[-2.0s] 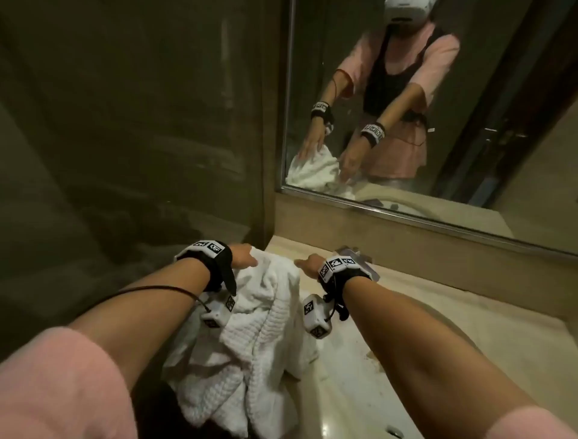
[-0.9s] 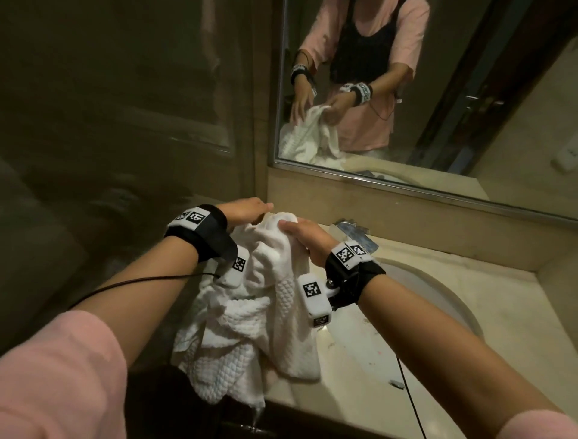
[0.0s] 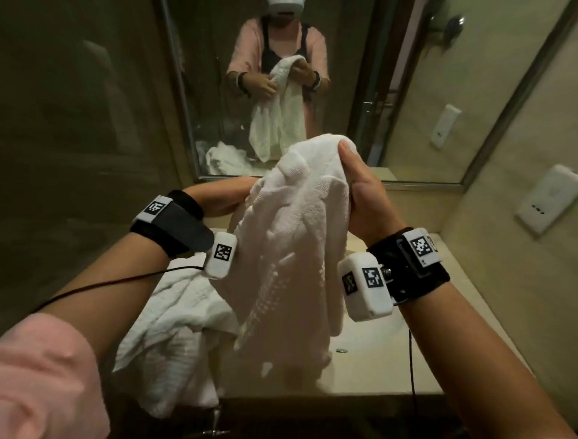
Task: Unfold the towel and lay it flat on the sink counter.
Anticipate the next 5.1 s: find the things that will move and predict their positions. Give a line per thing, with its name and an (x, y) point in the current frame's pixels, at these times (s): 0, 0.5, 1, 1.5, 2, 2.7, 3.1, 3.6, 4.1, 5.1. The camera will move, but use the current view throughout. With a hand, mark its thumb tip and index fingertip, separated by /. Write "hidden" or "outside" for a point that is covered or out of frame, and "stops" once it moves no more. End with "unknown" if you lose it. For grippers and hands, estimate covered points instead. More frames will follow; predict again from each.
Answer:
white waffle-textured towel: (294, 249) (491, 325) outside outside (552, 369) (486, 342) (459, 317) (450, 301) (455, 297) (458, 294)
left hand: (274, 192)/(284, 199) (515, 209)/(505, 230) outside outside/(565, 307) (526, 281)/(532, 276) (523, 249)/(522, 259) (462, 277)/(474, 233) (421, 265)/(429, 261) (453, 228)/(467, 229) (453, 216)/(465, 216)
right hand: (337, 144)/(315, 151) outside/(553, 210) outside outside outside outside/(575, 234) (547, 219)/(547, 221) (522, 201)/(520, 201) (511, 226)/(503, 216) (496, 203)/(503, 213)

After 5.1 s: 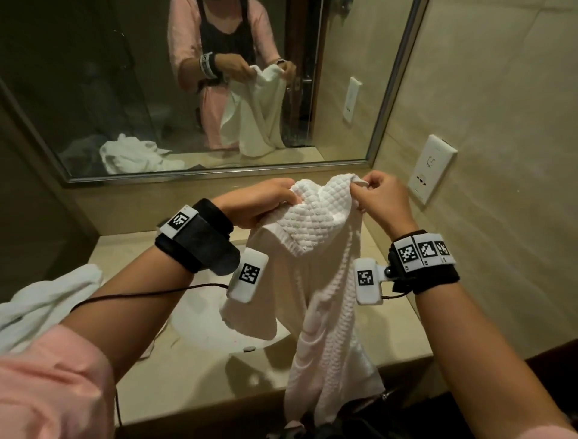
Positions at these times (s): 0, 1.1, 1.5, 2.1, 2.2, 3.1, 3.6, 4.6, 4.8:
white waffle-textured towel: (312, 285) (303, 261) (312, 255) (310, 261) (308, 261) (294, 265) (290, 271) (322, 314) (329, 310)
left hand: (299, 203)/(308, 202) (244, 249)/(242, 244) (235, 215)/(240, 212) (248, 197)/(251, 203) (255, 207)/(253, 214) (228, 200)/(234, 200) (226, 198)/(233, 199) (197, 196)/(212, 190) (196, 183)/(210, 167)
right hand: (347, 182)/(356, 193) (358, 157)/(360, 165) (366, 163)/(370, 168) (383, 179)/(370, 164) (383, 179)/(373, 166) (381, 183)/(380, 183) (395, 188)/(392, 190) (464, 181)/(455, 174) (480, 179)/(476, 174)

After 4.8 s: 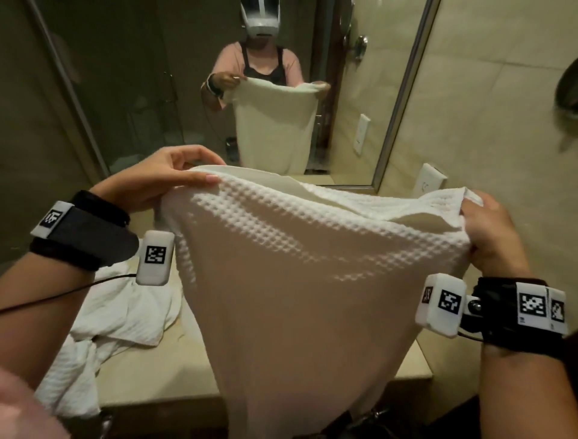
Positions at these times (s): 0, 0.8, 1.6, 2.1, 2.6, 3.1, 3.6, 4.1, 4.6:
white waffle-textured towel: (312, 294) (303, 299) (308, 355) (262, 412) outside (310, 310) (312, 278) (314, 267) (313, 279)
left hand: (214, 179)/(226, 169) (240, 206)/(241, 202) (235, 214)/(226, 208) (156, 204)/(131, 203) (207, 243)/(202, 238) (261, 204)/(255, 202) (269, 193)/(264, 191) (258, 214)/(259, 211) (260, 220)/(258, 217)
right hand: (450, 195)/(447, 191) (439, 217)/(433, 222) (502, 288)/(489, 296) (492, 330)/(463, 323) (559, 335)/(550, 352) (442, 257)/(445, 243) (398, 193)/(399, 195) (371, 200)/(373, 205) (365, 221)/(367, 225)

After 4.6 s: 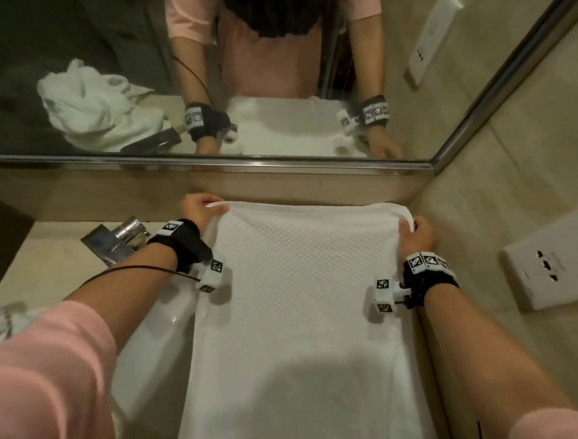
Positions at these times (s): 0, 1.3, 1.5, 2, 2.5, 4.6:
white waffle-textured towel: (305, 321) (300, 343) (298, 342) (294, 329) (294, 329) (300, 410)
left hand: (229, 210)/(226, 206) (205, 250)/(188, 256) (211, 245)/(206, 268) (191, 223)/(194, 234) (195, 233)/(180, 234) outside
right hand: (404, 221)/(407, 230) (376, 261)/(383, 248) (362, 255)/(373, 242) (356, 258)/(371, 239) (359, 262)/(374, 243) outside

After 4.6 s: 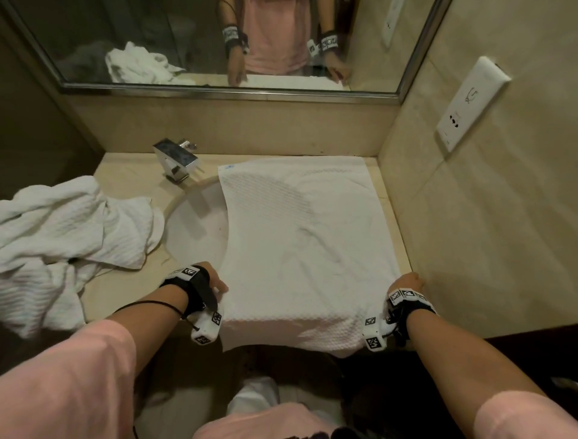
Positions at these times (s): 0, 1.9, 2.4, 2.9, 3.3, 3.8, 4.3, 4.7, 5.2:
white waffle-textured towel: (307, 253) (308, 258) (302, 245) (301, 246) (302, 242) (300, 226) (305, 230) (304, 231) (308, 243)
left hand: (227, 295)/(217, 294) (215, 284)/(207, 284) (229, 201)/(231, 202) (234, 198)/(238, 203) (233, 194)/(236, 197) (222, 155)/(225, 162) (227, 158)/(227, 162) (230, 162)/(235, 157) (245, 169)/(244, 158)
right hand: (396, 289)/(408, 280) (389, 284)/(399, 277) (361, 212)/(365, 209) (350, 176)/(364, 177) (356, 168)/(371, 174) (367, 160)/(367, 162) (368, 174)/(376, 163) (363, 177)/(369, 171) (361, 189)/(371, 185)

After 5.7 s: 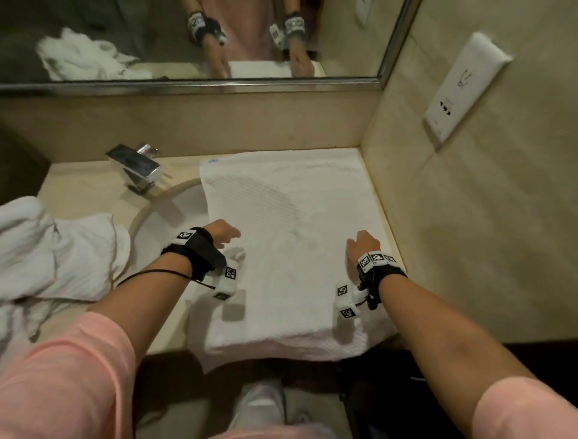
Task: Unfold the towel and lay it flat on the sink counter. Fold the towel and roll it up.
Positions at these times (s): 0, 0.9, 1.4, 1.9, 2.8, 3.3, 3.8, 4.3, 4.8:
white waffle-textured towel: (291, 253) (291, 253) (291, 253) (294, 244) (315, 254) (340, 259) (334, 253) stops
left hand: (238, 234)/(236, 236) (178, 292)/(180, 287) (181, 272)/(187, 272) (211, 243)/(210, 247) (267, 186)/(258, 164) (331, 181)/(327, 149) (351, 198)/(354, 187) (292, 165)/(306, 156) (306, 157)/(308, 150)
right hand: (352, 241)/(360, 239) (263, 284)/(265, 281) (187, 296)/(194, 293) (206, 295)/(209, 292) (319, 311)/(310, 306) (410, 298)/(403, 297) (395, 252)/(399, 256) (353, 199)/(342, 179) (369, 158)/(363, 163)

